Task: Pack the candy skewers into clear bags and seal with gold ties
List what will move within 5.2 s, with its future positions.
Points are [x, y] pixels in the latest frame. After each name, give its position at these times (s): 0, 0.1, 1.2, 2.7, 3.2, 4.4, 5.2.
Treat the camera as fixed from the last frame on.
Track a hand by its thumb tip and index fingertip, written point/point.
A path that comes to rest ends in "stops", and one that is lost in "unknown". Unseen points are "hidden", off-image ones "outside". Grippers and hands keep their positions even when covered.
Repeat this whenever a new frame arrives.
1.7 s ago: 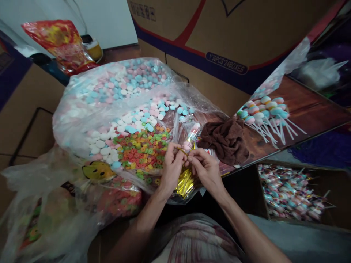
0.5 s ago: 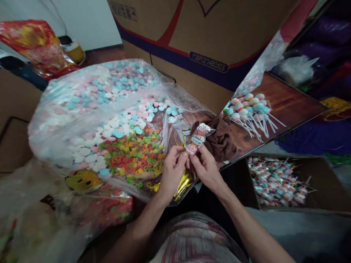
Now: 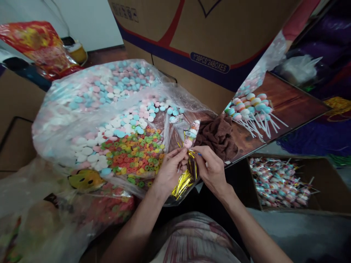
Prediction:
bagged pink candy skewer: [190, 138] [191, 139] [201, 149] hidden hidden hidden hidden
brown cloth: [217, 137] [217, 137] [217, 137] [225, 133] [220, 136] [218, 130] [216, 129]
right hand: [197, 155]/[189, 151] [196, 156]/[187, 152] [209, 155]/[205, 158] [215, 143]/[222, 128] [216, 152]/[218, 161] [214, 136]/[215, 142] [205, 145]/[207, 137]

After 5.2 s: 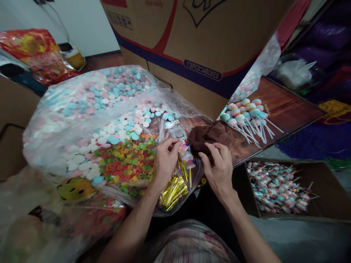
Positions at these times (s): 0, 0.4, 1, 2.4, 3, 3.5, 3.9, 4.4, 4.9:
clear printed candy bag: [183, 148] [194, 151] [200, 148] [180, 142] [180, 145] [179, 146] [180, 149] [182, 149] [183, 148]
blue and pink candy skewer: hidden hidden hidden [237, 131] [208, 161] [204, 160] [201, 164] [195, 159] [191, 157]
left hand: [183, 143]/[184, 142] [188, 149]/[189, 155] [192, 141]/[189, 145] [166, 137]/[169, 138] [166, 135]/[167, 138] [166, 136]/[166, 138] [169, 137]/[169, 138] [181, 139]/[177, 141] [185, 141]/[185, 143]
right hand: [200, 153]/[202, 143] [198, 151]/[197, 154] [213, 150]/[210, 160] [248, 151]/[246, 151] [234, 180]/[229, 179] [225, 179]/[224, 183] [222, 180]/[219, 184] [213, 176]/[210, 179] [205, 176]/[203, 183]

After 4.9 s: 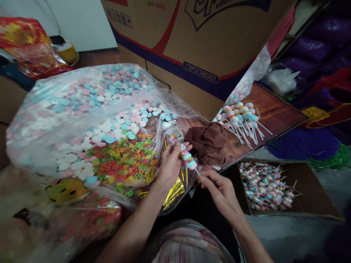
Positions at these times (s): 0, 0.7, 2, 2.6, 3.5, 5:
clear printed candy bag: [180, 148] [181, 148] [183, 147] [182, 149] [185, 139] [171, 138]
blue and pink candy skewer: [188, 157] [186, 154] [184, 150] [184, 153] [186, 142] [171, 140]
left hand: [183, 141]/[182, 143] [185, 143]/[183, 144] [187, 143]/[191, 149] [178, 141]/[189, 148] [194, 150]/[198, 154] [176, 157]/[182, 156]
right hand: [201, 175]/[199, 182] [197, 172]/[195, 177] [193, 167]/[191, 171] [198, 171]/[195, 175] [196, 161]/[190, 163] [178, 160]/[175, 176]

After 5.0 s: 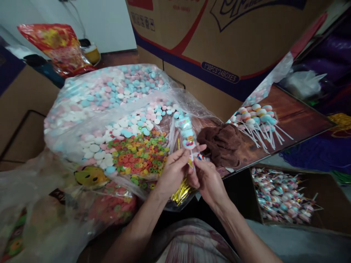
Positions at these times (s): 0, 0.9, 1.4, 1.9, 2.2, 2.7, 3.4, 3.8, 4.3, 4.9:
clear printed candy bag: [188, 134] [161, 129] [174, 132] [192, 138] [195, 138] [207, 143] [200, 137] [201, 139] [208, 139] [215, 145]
blue and pink candy skewer: [188, 136] [161, 131] [174, 134] [191, 139] [193, 140] [205, 145] [199, 140] [200, 141] [207, 141] [213, 146]
gold twist tie: hidden hidden [182, 151] [179, 148] [188, 152] [195, 157] [199, 156] [199, 153] [205, 153] hidden
left hand: [192, 152]/[197, 152] [165, 142]/[163, 144] [176, 145]/[171, 146] unknown
right hand: [193, 156]/[190, 172] [185, 151]/[184, 153] [186, 153]/[184, 155] [189, 154]/[185, 156] [191, 154]/[192, 159] [199, 156]/[195, 152] [204, 158]/[201, 158] [206, 159]/[198, 156] [211, 153]/[209, 158] [219, 154]/[215, 159]

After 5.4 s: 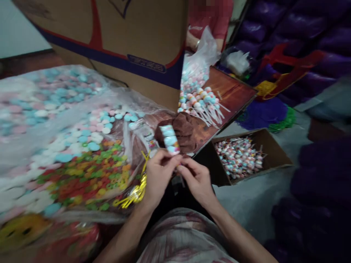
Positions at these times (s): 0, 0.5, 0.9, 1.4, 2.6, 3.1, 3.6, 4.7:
clear printed candy bag: hidden [151, 147] [151, 147] [153, 151] [139, 155] [136, 150] [137, 145] [143, 142]
left hand: [180, 157]/[178, 158] [123, 159]/[125, 158] [137, 155]/[140, 154] [149, 147]/[152, 150] [136, 148]/[140, 151] [128, 145]/[124, 147] [126, 141]/[127, 145] [129, 142]/[129, 145]

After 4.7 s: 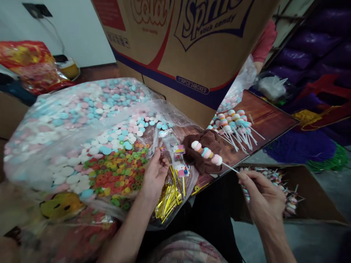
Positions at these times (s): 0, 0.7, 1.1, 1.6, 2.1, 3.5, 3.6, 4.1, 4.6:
clear printed candy bag: [171, 150] [172, 153] [172, 158] [172, 158] [171, 159] [172, 152] [172, 152] [173, 148] [167, 159]
pink and white candy skewer: [207, 153] [199, 162] [197, 169] [192, 164] [184, 167] [176, 158] [175, 158] [176, 155] [170, 163]
left hand: [159, 147]/[159, 150] [161, 147]/[160, 150] [165, 148]/[164, 147] [168, 149]/[167, 148] [164, 150]/[166, 153] [177, 153]/[181, 159] [177, 153]/[180, 159] [178, 154]/[186, 160] [167, 147]/[170, 152]
right hand: [240, 174]/[240, 175] [238, 178]/[236, 179] [235, 176]/[234, 179] [226, 175]/[225, 178] [212, 180]/[212, 183] [189, 184]/[183, 183] [188, 183]/[182, 180] [187, 178]/[181, 176] [188, 186]/[182, 184]

